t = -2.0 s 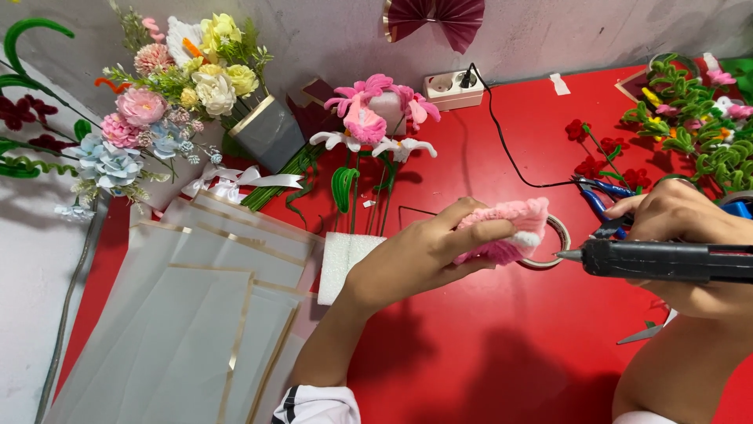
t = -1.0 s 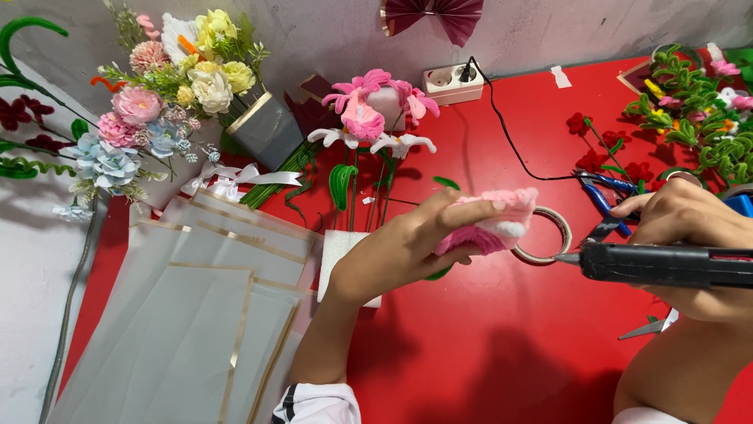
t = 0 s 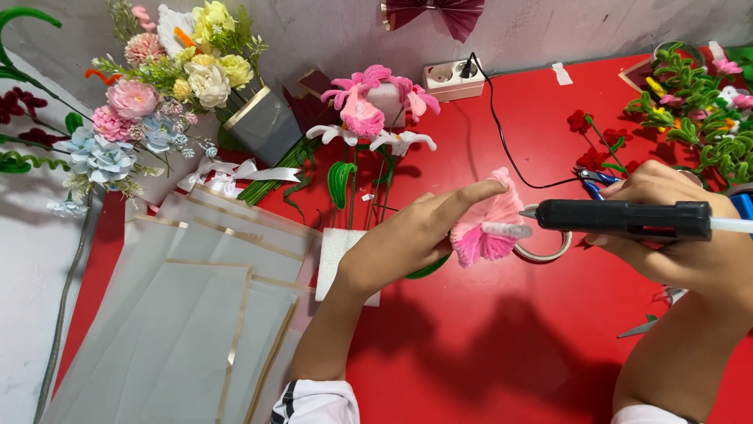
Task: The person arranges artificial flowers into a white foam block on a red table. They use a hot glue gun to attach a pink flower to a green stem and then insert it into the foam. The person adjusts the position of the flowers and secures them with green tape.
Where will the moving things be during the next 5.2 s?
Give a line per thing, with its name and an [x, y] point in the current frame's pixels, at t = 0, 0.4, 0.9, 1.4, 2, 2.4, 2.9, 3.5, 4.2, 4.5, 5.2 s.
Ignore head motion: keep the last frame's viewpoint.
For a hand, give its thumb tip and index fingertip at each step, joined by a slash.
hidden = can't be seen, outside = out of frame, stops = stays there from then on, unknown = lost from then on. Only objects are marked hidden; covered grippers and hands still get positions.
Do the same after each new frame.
black hot glue gun: [624, 219] [589, 210] [574, 211] [572, 210] [571, 210] [571, 210] [572, 211] [571, 211] [572, 210] [571, 211] [567, 228]
left hand: [439, 237]/[499, 185] [440, 231]/[497, 185] [433, 233]/[499, 186] [435, 232]/[504, 189] [443, 231]/[506, 190] [444, 232]/[507, 194] [447, 233]/[505, 193] [450, 233]/[506, 192] [446, 230]/[504, 194] [453, 230]/[508, 192] [433, 233]/[502, 191]
right hand: [593, 234]/[591, 230] [569, 230]/[581, 222] [558, 234]/[576, 224] [559, 228]/[592, 224] [561, 216]/[585, 213] [561, 219]/[584, 213] [563, 221]/[585, 213] [561, 220]/[583, 212] [562, 219]/[584, 212] [567, 213]/[591, 213] [583, 198]/[603, 216]

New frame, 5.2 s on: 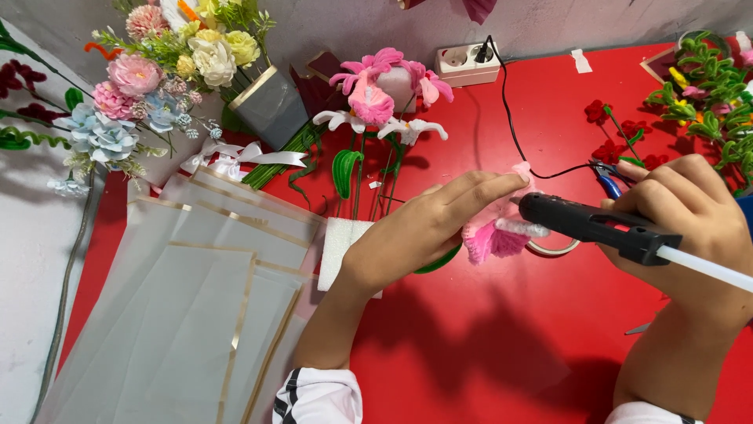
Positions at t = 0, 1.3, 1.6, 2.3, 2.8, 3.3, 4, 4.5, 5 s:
pink pipe-cleaner flower with green stem: [498, 220] [383, 172] [375, 165] [372, 168] [381, 181] stops
black hot glue gun: [598, 226] [562, 83] [549, 77] [520, 75] stops
left hand: [444, 225]/[522, 183] [386, 198]/[369, 134] [376, 191]/[359, 129] [369, 189]/[359, 130] [367, 194]/[363, 146] [366, 197]/[364, 149] [366, 198]/[361, 151] [368, 195]/[364, 150] [368, 190]/[362, 145]
right hand: [603, 194]/[624, 213] [570, 105]/[593, 87] [561, 103]/[580, 75] [476, 49]/[496, 36] [487, 48]/[500, 41] [490, 41]/[499, 40] [477, 48]/[500, 33] [495, 48]/[502, 41] [484, 50]/[495, 37]

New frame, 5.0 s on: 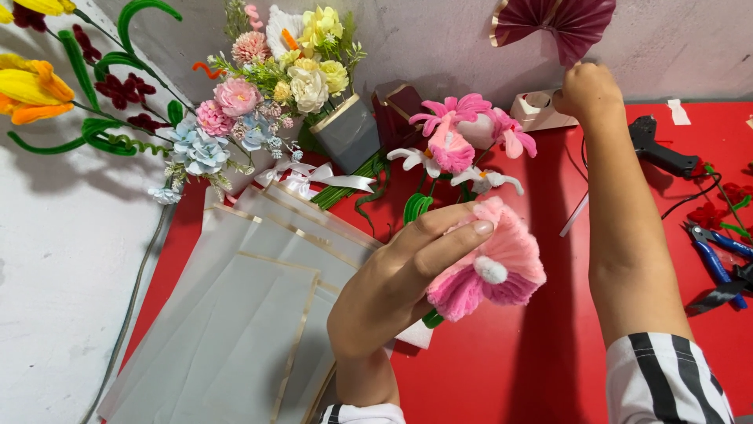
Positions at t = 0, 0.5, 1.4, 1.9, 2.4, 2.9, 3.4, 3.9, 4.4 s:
pink pipe-cleaner flower with green stem: [489, 264] [486, 262] [478, 250] [497, 256] [554, 270] [544, 267] [527, 262] [529, 270] [519, 269]
left hand: [464, 262]/[481, 229] [460, 260]/[474, 232] [468, 274]/[456, 212] [476, 291]/[471, 233] [497, 285]/[536, 282] [494, 308]/[488, 280] [479, 290]/[469, 255] [490, 295]/[488, 261] [467, 274]/[476, 232]
right hand: [562, 92]/[575, 79] [571, 89]/[586, 55] [544, 164]/[544, 147] [520, 282]/[515, 283] [542, 236]/[557, 243] [542, 279]/[546, 284] [559, 292]/[556, 294] [560, 305]/[565, 307] [558, 301]/[549, 277]

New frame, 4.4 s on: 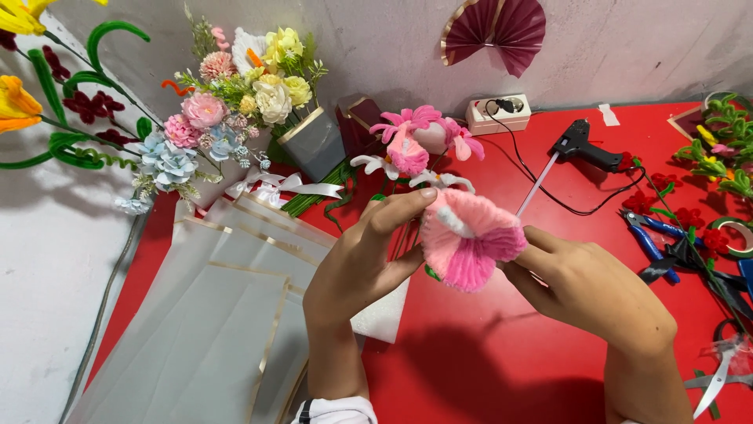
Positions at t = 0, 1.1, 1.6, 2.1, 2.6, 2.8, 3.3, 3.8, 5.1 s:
pink pipe-cleaner flower with green stem: [471, 239] [478, 231] [482, 250] [489, 247] [487, 246] [484, 250] [486, 253] [484, 240] [479, 214]
left hand: [426, 247]/[424, 200] [451, 255]/[457, 201] [464, 264]/[477, 215] [466, 253]/[471, 206] [460, 246]/[468, 203] [467, 256]/[473, 205] [462, 257]/[480, 230] [453, 243]/[472, 225] [455, 240]/[483, 226]
right hand: [509, 269]/[500, 249] [530, 248]/[527, 244] [540, 243]/[526, 227] [547, 251]/[525, 234] [541, 251]/[522, 234] [539, 250]/[529, 233] [569, 215]/[571, 208] [574, 215]/[586, 210] [586, 207]/[595, 209]

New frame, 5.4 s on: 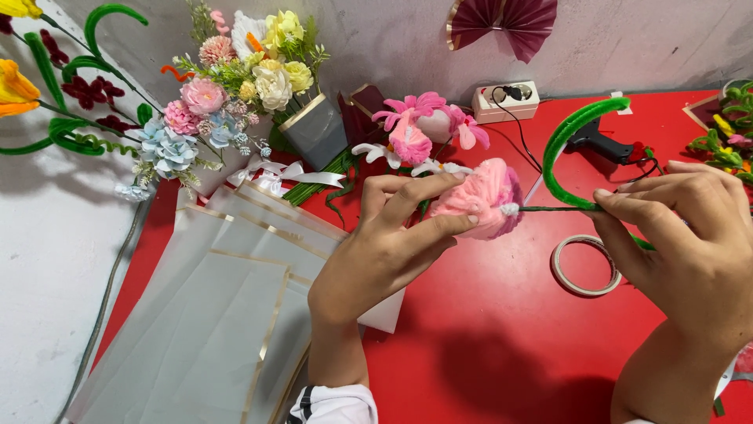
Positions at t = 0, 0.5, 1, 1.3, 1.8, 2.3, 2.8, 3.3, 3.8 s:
pink pipe-cleaner flower with green stem: [482, 203] [485, 198] [484, 192] [490, 199] [503, 220] [499, 220] [501, 212] [507, 211] [502, 240]
left hand: [453, 231]/[474, 219] [449, 229]/[453, 223] [442, 222]/[445, 180] [436, 220]/[445, 189] [437, 218]/[455, 209] [436, 216]/[455, 217] [440, 213]/[469, 212] [432, 222]/[452, 200] [438, 234]/[456, 204]
right hand: [595, 196]/[604, 200] [595, 194]/[603, 200] [591, 205]/[600, 209] [592, 208]/[604, 218] [585, 204]/[616, 227] [588, 211]/[604, 224] [583, 219]/[592, 214] [592, 215]/[599, 207] [589, 210]/[595, 206]

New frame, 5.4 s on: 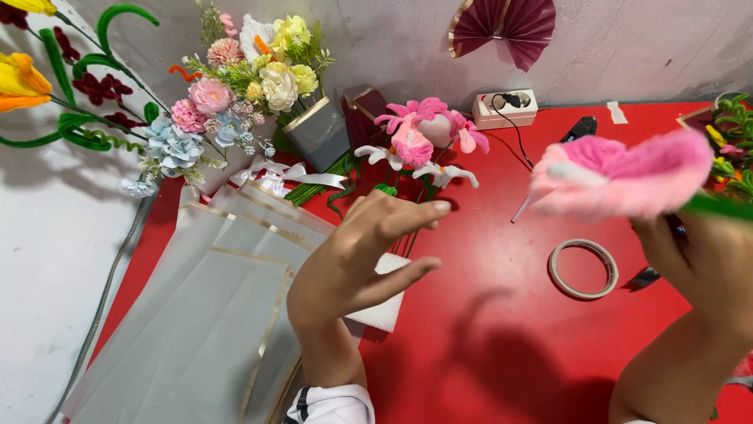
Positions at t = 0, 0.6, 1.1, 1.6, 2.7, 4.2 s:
pink pipe-cleaner flower with green stem: [621, 177] [680, 55] [714, 104] [699, 82] outside [744, 179]
white foam block with flowers: [379, 299] [379, 299] [379, 299] [379, 299] [404, 312] [450, 241]
left hand: [437, 261]/[438, 210] outside unknown
right hand: [643, 209]/[652, 193] [672, 170]/[656, 149] [699, 121]/[684, 107] [616, 148]/[580, 165] [604, 203]/[585, 186] [600, 197]/[590, 181]

